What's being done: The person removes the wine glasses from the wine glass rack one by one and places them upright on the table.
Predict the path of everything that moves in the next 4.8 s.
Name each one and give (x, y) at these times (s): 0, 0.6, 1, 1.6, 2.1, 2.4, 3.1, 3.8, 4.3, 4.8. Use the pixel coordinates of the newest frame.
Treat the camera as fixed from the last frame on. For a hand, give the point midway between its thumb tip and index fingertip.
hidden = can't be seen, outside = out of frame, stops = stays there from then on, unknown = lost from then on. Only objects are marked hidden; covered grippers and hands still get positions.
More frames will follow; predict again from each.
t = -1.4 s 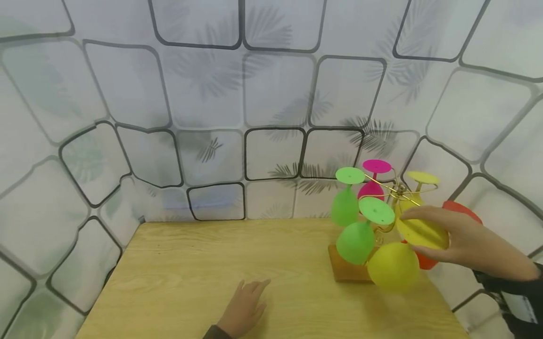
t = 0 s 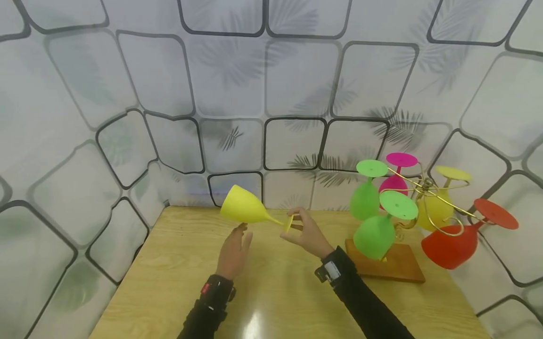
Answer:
yellow plastic wine glass: (253, 209) (253, 219) (253, 222) (232, 220) (223, 218) (218, 216) stops
left hand: (251, 228) (249, 210) (252, 215) (232, 213) (222, 212) (217, 210) (213, 209) (275, 243) (291, 270) (292, 279)
right hand: (284, 225) (276, 247) (278, 246) (292, 258) (296, 262) (294, 264) (296, 265) (301, 264) (321, 259) (394, 158)

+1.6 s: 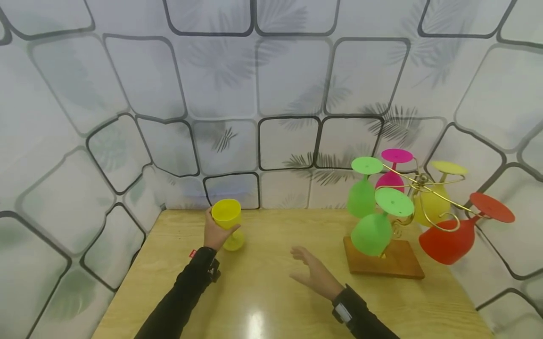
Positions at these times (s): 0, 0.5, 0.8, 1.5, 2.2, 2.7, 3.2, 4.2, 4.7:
yellow plastic wine glass: (228, 222) (219, 220) (214, 218) stops
left hand: (229, 215) (218, 214) (213, 212) (209, 211) (272, 244) (288, 270) (289, 280) (288, 284) (287, 286)
right hand: (289, 259) (293, 262) (292, 264) (293, 266) (298, 264) (316, 259) (387, 155) stops

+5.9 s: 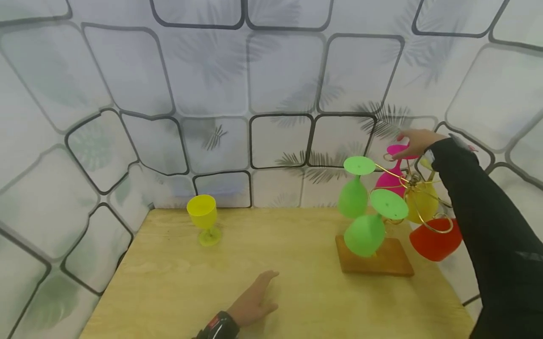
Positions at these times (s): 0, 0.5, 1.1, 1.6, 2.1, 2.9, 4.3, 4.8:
pink plastic wine glass: (392, 175) (389, 177) (355, 165) (316, 172) (278, 202) (252, 213) (240, 216) (239, 216)
right hand: (393, 150) (383, 151) (355, 141) (314, 144) (275, 176) (285, 226) (287, 249) (287, 250)

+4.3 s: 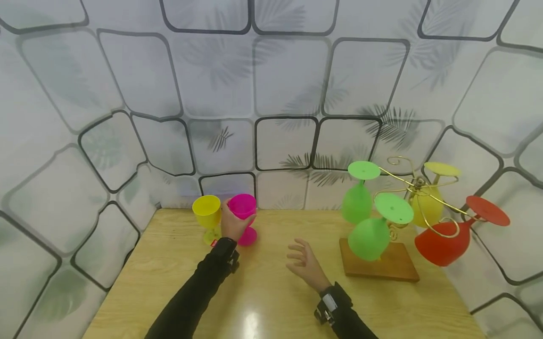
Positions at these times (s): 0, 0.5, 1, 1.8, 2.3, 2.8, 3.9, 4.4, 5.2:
green plastic wine glass: (358, 196) (358, 196) (358, 196) (358, 196) (358, 196) (361, 196) (368, 190) (369, 193) (364, 188)
left hand: (243, 206) (243, 209) (258, 233) (317, 199) (362, 168) (370, 170) (377, 163) (379, 164) (373, 159)
right hand: (291, 251) (290, 251) (290, 259) (310, 296) (342, 296) (345, 294) (341, 292) stops

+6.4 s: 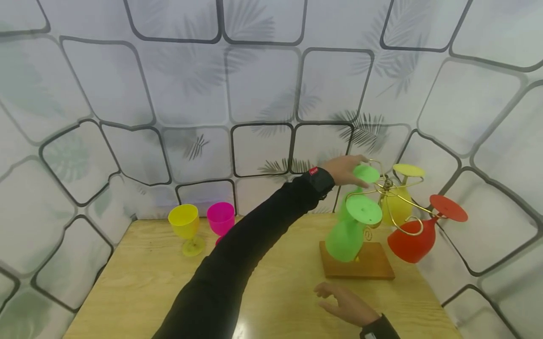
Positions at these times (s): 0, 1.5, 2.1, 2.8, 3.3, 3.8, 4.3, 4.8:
green plastic wine glass: (356, 196) (299, 199) (268, 206) (274, 221) (271, 234) (273, 233) (270, 236) (261, 245)
left hand: (368, 173) (305, 173) (266, 184) (244, 218) (240, 256) (250, 268) (252, 249) (262, 238)
right hand: (316, 297) (302, 299) (295, 299) (294, 299) (291, 292) (288, 232) (269, 229) (260, 239)

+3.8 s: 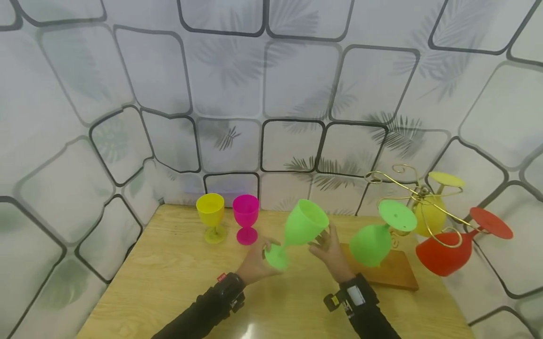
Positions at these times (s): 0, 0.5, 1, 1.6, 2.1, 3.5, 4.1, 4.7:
green plastic wine glass: (300, 230) (297, 233) (288, 241) (254, 243) (205, 243) (178, 220) (183, 216) (185, 217)
left hand: (276, 262) (278, 244) (289, 234) (254, 237) (204, 236) (176, 211) stops
right hand: (315, 230) (297, 226) (287, 235) (296, 243) (301, 245) (301, 266) stops

